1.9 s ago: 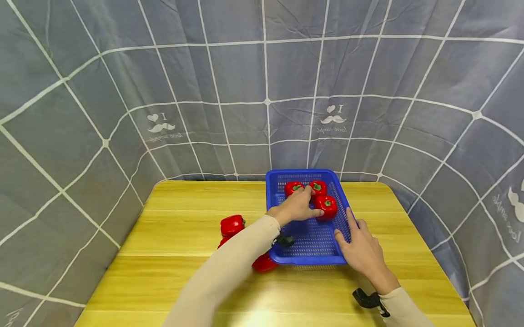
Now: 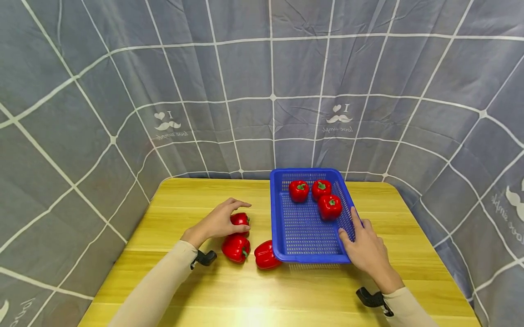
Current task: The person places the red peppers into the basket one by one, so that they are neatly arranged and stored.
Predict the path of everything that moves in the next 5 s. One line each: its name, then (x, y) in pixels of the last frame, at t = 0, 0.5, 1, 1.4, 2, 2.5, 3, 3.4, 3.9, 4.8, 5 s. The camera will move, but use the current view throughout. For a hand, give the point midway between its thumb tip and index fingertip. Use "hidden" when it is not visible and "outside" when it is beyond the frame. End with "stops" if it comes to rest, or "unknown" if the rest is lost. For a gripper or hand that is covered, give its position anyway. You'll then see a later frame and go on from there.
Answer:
red bell pepper: (238, 223) (239, 223) (238, 222) (237, 221) (241, 218) (244, 210) (249, 205) (255, 202) (268, 198) (291, 197) (297, 197)
left hand: (248, 217) (245, 222) (244, 223) (244, 222) (244, 215) (247, 205) (252, 201) (257, 198) (270, 196) (292, 195) (296, 195)

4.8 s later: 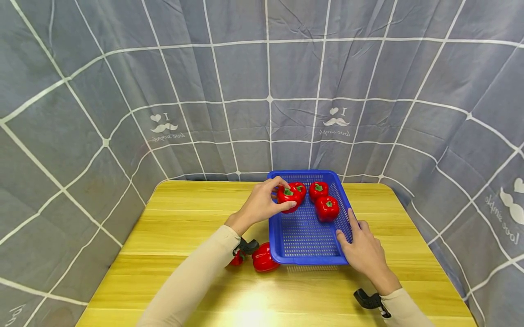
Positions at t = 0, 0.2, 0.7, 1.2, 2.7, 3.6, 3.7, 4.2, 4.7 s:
red bell pepper: (288, 200) (294, 200) (303, 201) (306, 205) (303, 209) stops
left hand: (289, 197) (294, 198) (302, 199) (307, 204) (300, 205) (288, 211) (286, 213) (273, 216) (257, 225)

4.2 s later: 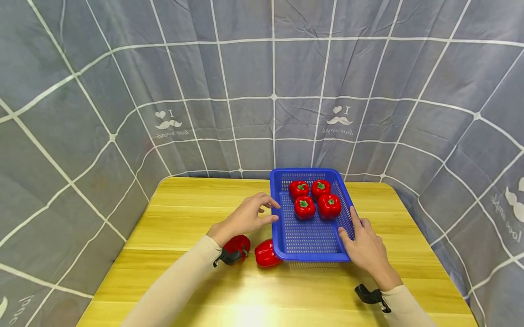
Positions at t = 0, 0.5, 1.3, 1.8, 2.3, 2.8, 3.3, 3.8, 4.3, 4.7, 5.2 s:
red bell pepper: (237, 248) (237, 248) (237, 248) (237, 248) (237, 248) (237, 249) (237, 249) (237, 246) (240, 240) (241, 236) (243, 232)
left hand: (276, 213) (261, 222) (246, 244) (242, 251) (240, 251) (240, 251) (241, 251) (241, 248) (242, 242) (242, 236) (243, 232)

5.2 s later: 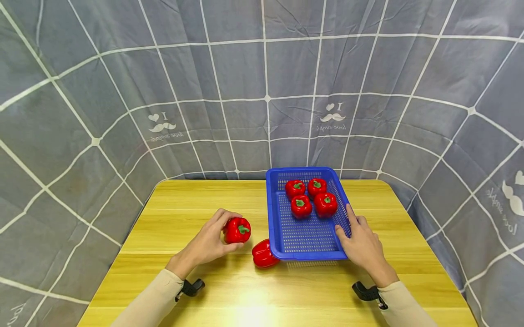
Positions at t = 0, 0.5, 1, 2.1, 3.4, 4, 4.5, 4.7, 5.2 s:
red bell pepper: (237, 231) (239, 227) (244, 224) (257, 219) (292, 204) (307, 200) (314, 200) (316, 201) (323, 204)
left hand: (239, 232) (240, 229) (244, 226) (258, 221) (294, 204) (308, 200) (315, 200) (317, 200) (323, 204)

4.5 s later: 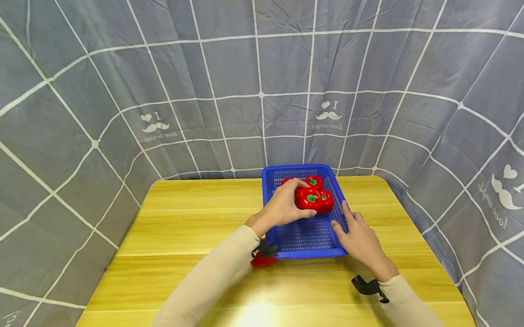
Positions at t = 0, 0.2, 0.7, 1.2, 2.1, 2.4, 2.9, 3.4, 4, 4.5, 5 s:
red bell pepper: (309, 200) (311, 201) (318, 204) (323, 211) (327, 220) stops
left hand: (309, 200) (312, 200) (318, 204) (321, 210) (321, 219) (320, 218) (317, 214) (308, 218) (292, 217) (270, 231) (263, 246)

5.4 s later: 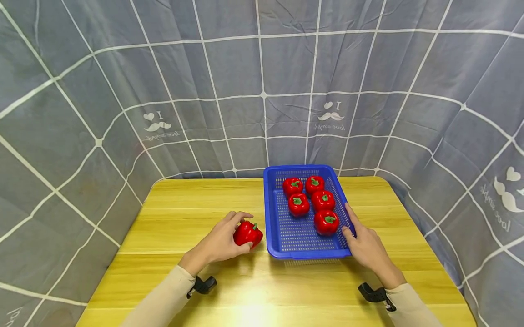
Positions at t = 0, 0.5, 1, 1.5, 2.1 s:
red bell pepper: (248, 235) (273, 210) (300, 218) (303, 223) (302, 223)
left hand: (250, 232) (272, 211) (296, 219) (294, 224) (267, 206)

